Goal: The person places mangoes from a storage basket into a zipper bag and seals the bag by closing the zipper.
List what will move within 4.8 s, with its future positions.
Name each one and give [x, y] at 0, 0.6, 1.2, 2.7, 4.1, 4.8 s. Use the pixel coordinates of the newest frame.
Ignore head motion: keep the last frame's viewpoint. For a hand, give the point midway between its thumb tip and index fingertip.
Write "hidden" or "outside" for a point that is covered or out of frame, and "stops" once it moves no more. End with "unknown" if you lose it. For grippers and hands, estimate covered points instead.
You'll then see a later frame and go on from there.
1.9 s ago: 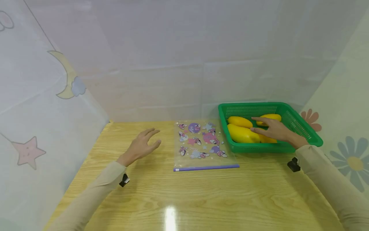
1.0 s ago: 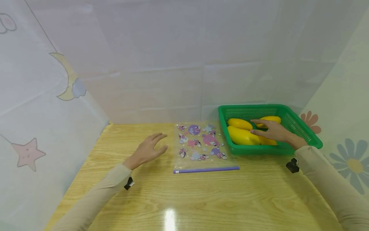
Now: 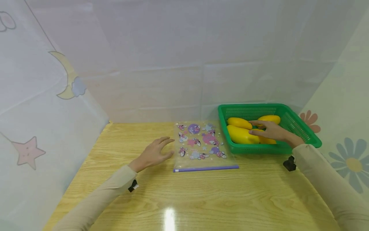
left hand: [177, 147] [181, 152] [185, 157] [188, 169] stops

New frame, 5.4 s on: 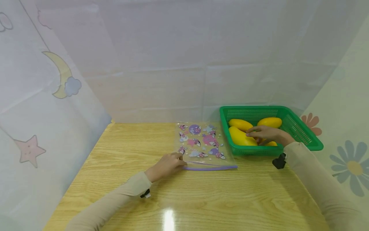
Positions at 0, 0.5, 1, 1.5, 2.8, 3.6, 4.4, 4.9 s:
large yellow mango: [242, 137] [242, 137] [242, 137] [243, 137] [243, 138] [246, 136] [247, 134] [248, 132]
left hand: [189, 168] [189, 164] [189, 161] [188, 158] [189, 156] stops
right hand: [251, 135] [251, 135] [250, 136] [251, 137] [252, 136] [256, 132] [260, 130] [261, 128]

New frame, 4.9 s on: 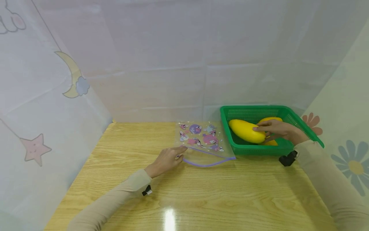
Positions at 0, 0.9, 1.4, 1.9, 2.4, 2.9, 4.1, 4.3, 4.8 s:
large yellow mango: [248, 132] [248, 131] [248, 131] [250, 130] [248, 132] [246, 134] [234, 146] [231, 148] [226, 153]
right hand: [261, 128] [262, 126] [261, 126] [264, 125] [263, 127] [261, 130] [248, 140] [245, 142] [240, 147]

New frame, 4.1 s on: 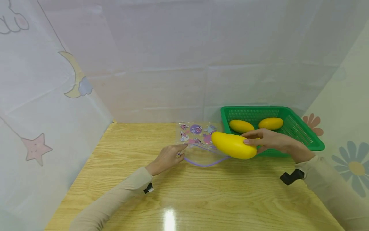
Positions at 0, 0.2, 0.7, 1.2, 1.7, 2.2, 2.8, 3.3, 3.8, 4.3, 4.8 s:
large yellow mango: [234, 146] [231, 148] [226, 153] [222, 158] [217, 161] [213, 162] [209, 163] [207, 164] [204, 162] stops
right hand: [248, 140] [245, 142] [240, 147] [235, 153] [229, 156] [225, 157] [221, 161] [218, 163] stops

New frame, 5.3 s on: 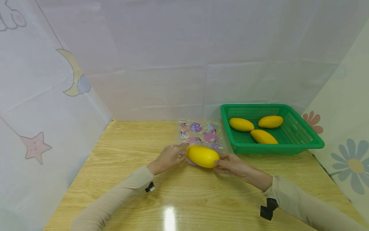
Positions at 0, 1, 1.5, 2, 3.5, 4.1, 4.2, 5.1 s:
right hand: [219, 162] [217, 162] [218, 163] [217, 163] [223, 153] [227, 146] [228, 145] [236, 136]

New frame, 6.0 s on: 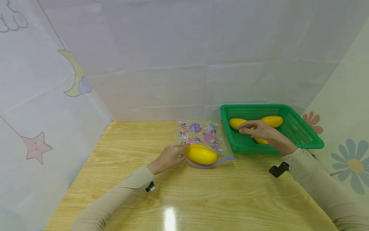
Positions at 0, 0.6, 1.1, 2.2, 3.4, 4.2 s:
right hand: [243, 130] [252, 127] [258, 127] [267, 127] [273, 131] [274, 132]

